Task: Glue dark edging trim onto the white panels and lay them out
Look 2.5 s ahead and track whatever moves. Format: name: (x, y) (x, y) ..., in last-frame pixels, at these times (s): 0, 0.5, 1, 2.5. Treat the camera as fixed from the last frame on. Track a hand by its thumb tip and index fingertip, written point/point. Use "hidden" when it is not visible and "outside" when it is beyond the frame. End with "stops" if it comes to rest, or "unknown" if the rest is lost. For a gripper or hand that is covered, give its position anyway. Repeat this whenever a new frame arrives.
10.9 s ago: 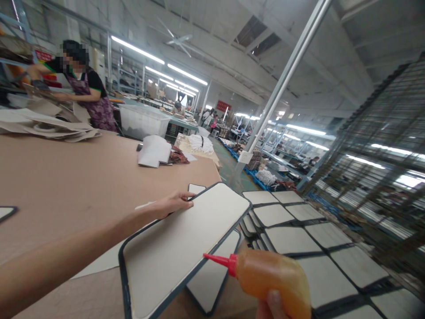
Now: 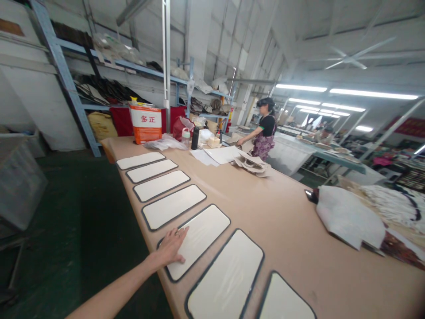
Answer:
white panel with dark trim: (286, 303) (286, 303) (286, 303) outside
white panel with dark trim: (227, 279) (227, 279) (227, 288) (227, 280)
left hand: (181, 262)/(189, 228) (181, 250)/(187, 230) (213, 276)/(224, 271) outside

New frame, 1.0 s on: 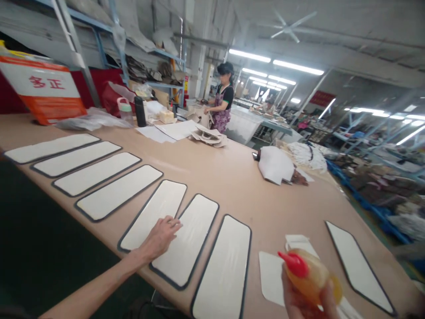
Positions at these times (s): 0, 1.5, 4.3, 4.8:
glue bottle with red nozzle: (311, 276) (259, 301) hidden hidden
white panel with dark trim: (224, 269) (239, 279) hidden hidden
white panel with dark trim: (187, 239) (196, 200) stops
left hand: (173, 235)/(184, 229) (203, 298)/(213, 299) outside outside
right hand: (326, 275)/(311, 265) (264, 296)/(266, 293) unknown

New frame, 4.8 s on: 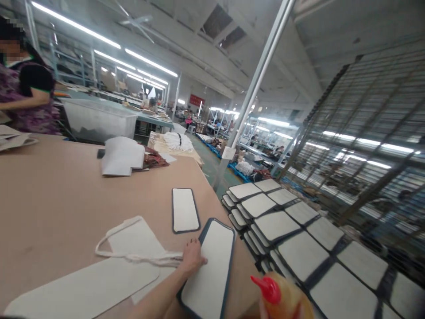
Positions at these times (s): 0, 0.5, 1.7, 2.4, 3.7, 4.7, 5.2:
glue bottle with red nozzle: (266, 287) (272, 247) (291, 217) (275, 211) (271, 218) (269, 230) (269, 230)
white panel with dark trim: (211, 269) hidden (200, 244) (165, 283) (158, 292) hidden hidden

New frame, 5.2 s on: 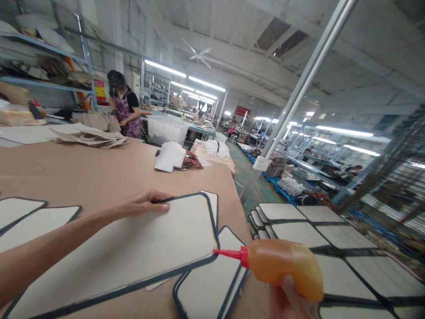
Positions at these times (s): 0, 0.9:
glue bottle with red nozzle: (282, 265) (258, 246)
right hand: (285, 267)/(298, 252) (258, 249)/(273, 241)

